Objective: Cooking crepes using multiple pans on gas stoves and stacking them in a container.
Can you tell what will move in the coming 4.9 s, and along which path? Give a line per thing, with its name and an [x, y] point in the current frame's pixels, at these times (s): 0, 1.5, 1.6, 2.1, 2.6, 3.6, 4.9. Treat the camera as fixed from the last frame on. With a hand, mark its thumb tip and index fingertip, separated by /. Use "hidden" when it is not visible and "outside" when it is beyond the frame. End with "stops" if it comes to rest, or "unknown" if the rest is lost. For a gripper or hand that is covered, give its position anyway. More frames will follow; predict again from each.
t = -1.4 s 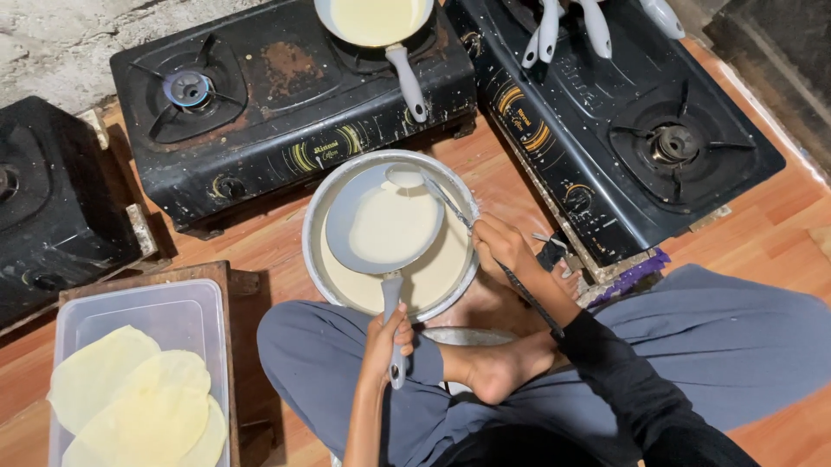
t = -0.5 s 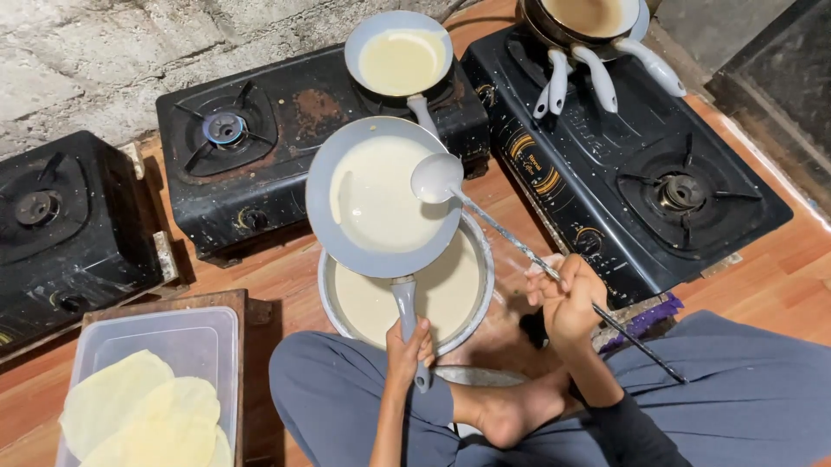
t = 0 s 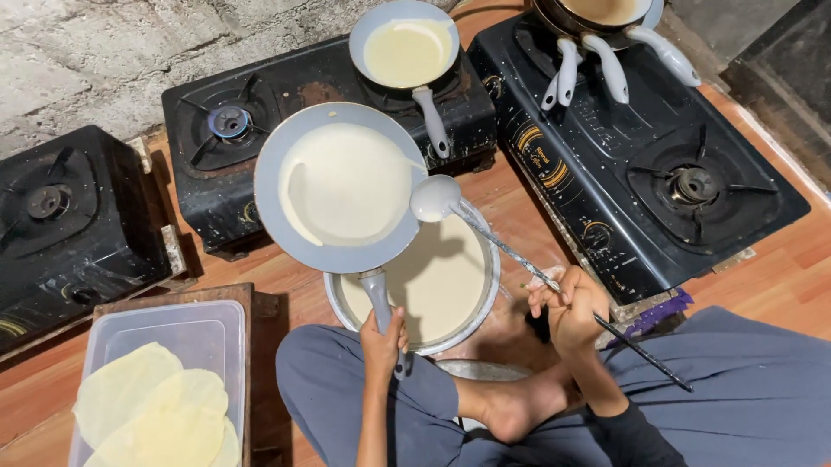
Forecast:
grey frying pan: [341, 188] [394, 241] [401, 249] [444, 265] [463, 268] [465, 266] [230, 46]
long-handled ladle: [522, 262] [527, 281] [528, 283] [521, 270] [489, 268] [474, 281] [507, 274]
left hand: [401, 310]/[398, 321] [376, 333]/[378, 349] [379, 336]/[380, 353] [409, 357]/[406, 370] [439, 370]/[433, 380] [445, 371]/[439, 377] [286, 231]/[290, 251]
right hand: [567, 288]/[566, 298] [557, 299]/[550, 306] [557, 298]/[549, 306] [545, 283]/[535, 290] [507, 272]/[497, 288] [491, 291]/[482, 297] [538, 276]/[534, 291]

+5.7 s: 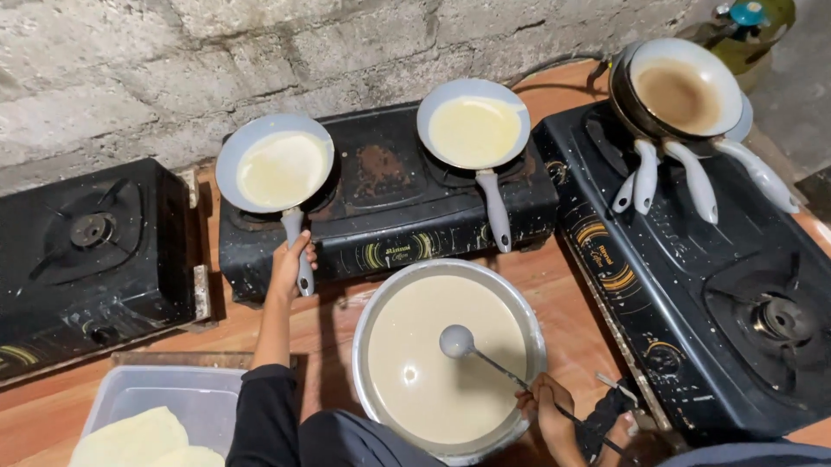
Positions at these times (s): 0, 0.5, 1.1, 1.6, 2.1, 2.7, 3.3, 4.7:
grey frying pan: [275, 163] [239, 274] stops
long-handled ladle: [518, 381] [504, 392] [469, 410] [431, 435] [438, 414] [445, 423] [454, 432] [457, 456]
left hand: [305, 232]/[308, 241] [256, 325]/[268, 320] outside outside outside outside outside outside
right hand: [543, 389]/[535, 399] [524, 399]/[513, 408] [492, 428]/[482, 436] [456, 451]/[446, 464] [464, 424]/[454, 433] [467, 431]/[458, 438] [476, 445]/[465, 453] outside

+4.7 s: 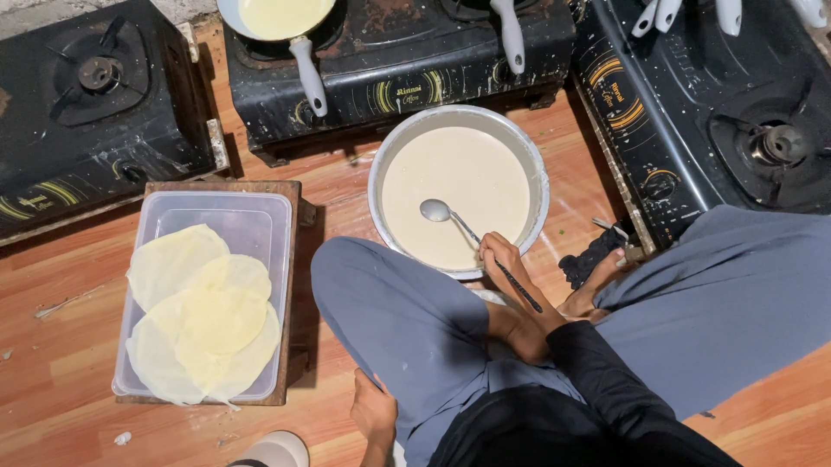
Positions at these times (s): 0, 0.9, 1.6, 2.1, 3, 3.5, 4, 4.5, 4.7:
long-handled ladle: [474, 239] [476, 239] [479, 238] [483, 234] [501, 223] [533, 209] [500, 190] [468, 207] [458, 203]
right hand: [488, 252]/[484, 256] [490, 252]/[486, 257] [494, 249]/[489, 255] [501, 244]/[493, 251] [524, 234]/[514, 237] [552, 220]/[551, 217] [513, 197]/[512, 192] [484, 212]/[483, 209] [476, 206]/[470, 208]

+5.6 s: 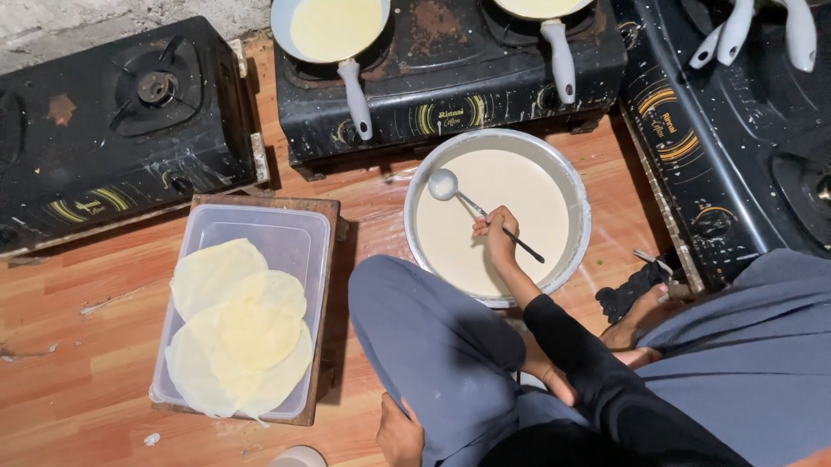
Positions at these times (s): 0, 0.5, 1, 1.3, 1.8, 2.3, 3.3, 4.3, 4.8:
long-handled ladle: [480, 214] [477, 224] [510, 245] [498, 249] [517, 242] [546, 232] [549, 225] [530, 250] [534, 248]
right hand: [498, 217]/[488, 221] [496, 222]/[489, 225] [524, 260]/[516, 267] [512, 266]/[504, 272] [531, 253]/[523, 254] [560, 230]/[549, 234] [555, 222]/[554, 234] [554, 238]/[543, 257] [555, 238]/[544, 257]

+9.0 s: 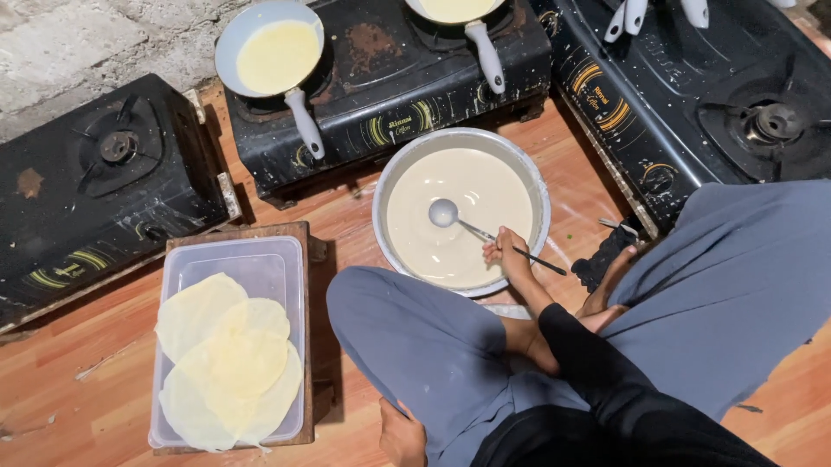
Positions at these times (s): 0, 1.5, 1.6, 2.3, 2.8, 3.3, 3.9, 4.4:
right hand: [506, 227]/[502, 245] [503, 226]/[498, 243] [500, 229]/[494, 246] [504, 227]/[499, 245] [504, 227]/[500, 245] [485, 236]/[479, 249] [513, 220]/[504, 238] [512, 226]/[505, 242]

